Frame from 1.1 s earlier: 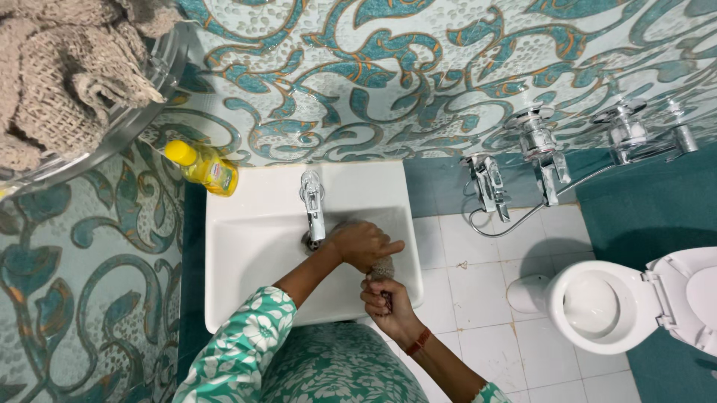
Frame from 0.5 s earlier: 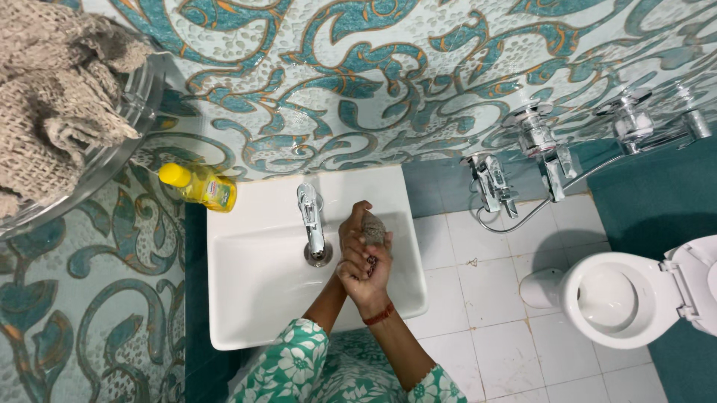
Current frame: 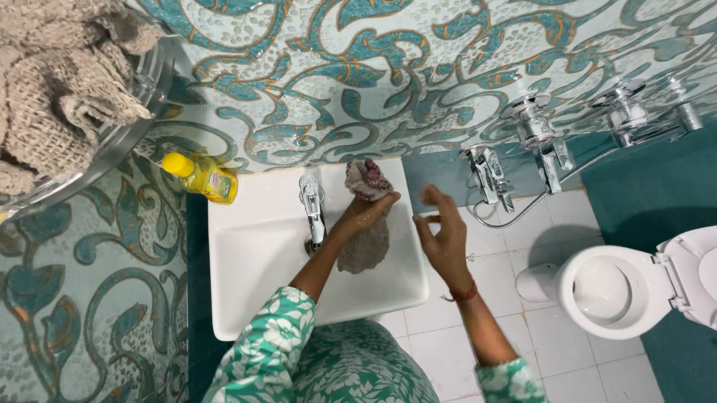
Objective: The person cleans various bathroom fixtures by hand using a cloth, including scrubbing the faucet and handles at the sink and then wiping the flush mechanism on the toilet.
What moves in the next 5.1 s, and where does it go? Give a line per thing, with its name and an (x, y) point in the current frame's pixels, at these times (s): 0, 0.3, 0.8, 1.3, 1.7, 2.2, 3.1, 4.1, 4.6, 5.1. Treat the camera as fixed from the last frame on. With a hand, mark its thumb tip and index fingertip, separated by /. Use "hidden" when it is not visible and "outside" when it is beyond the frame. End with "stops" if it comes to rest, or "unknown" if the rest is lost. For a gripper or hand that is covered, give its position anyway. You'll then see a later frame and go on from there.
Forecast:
grey-beige cloth with maroon end: (365, 224) (382, 226) (398, 223) (398, 229) (389, 257) (393, 243) (386, 227) (412, 229) (401, 255) (388, 273)
left hand: (396, 199)/(390, 205) (415, 219)/(415, 222) (397, 241)/(394, 218) (387, 232)/(402, 216) (379, 247)/(397, 241) (389, 235)/(404, 208) (412, 219)/(413, 214) (395, 232)/(407, 209) (390, 236)/(411, 221) (385, 243)/(400, 221)
right hand: (417, 218)/(429, 187) (407, 214)/(394, 207) (436, 206)/(428, 197) (397, 250)/(400, 246) (379, 283)/(381, 275) (388, 275)/(387, 273) (418, 214)/(398, 207) (413, 244)/(419, 233) (389, 278)/(387, 270) (378, 289)/(377, 287)

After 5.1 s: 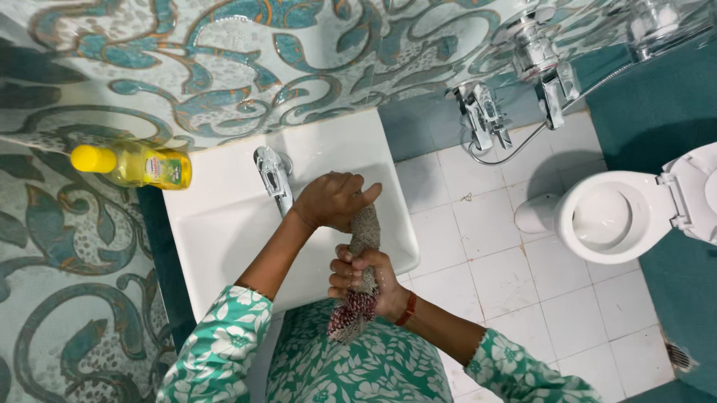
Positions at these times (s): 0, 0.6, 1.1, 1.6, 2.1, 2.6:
grey-beige cloth with maroon end: (364, 244) (336, 229) (312, 185) (374, 198) (362, 151) (326, 150)
left hand: (360, 209)/(376, 186) (359, 190)/(343, 163) (363, 166)/(378, 176) (346, 197)/(407, 237) (367, 211)/(369, 208) (350, 180)/(334, 164)
right hand: (353, 264)/(352, 262) (328, 230)/(327, 236) (415, 199)/(392, 217) (394, 186)/(359, 158) (334, 160)/(338, 154) (314, 138)/(318, 119)

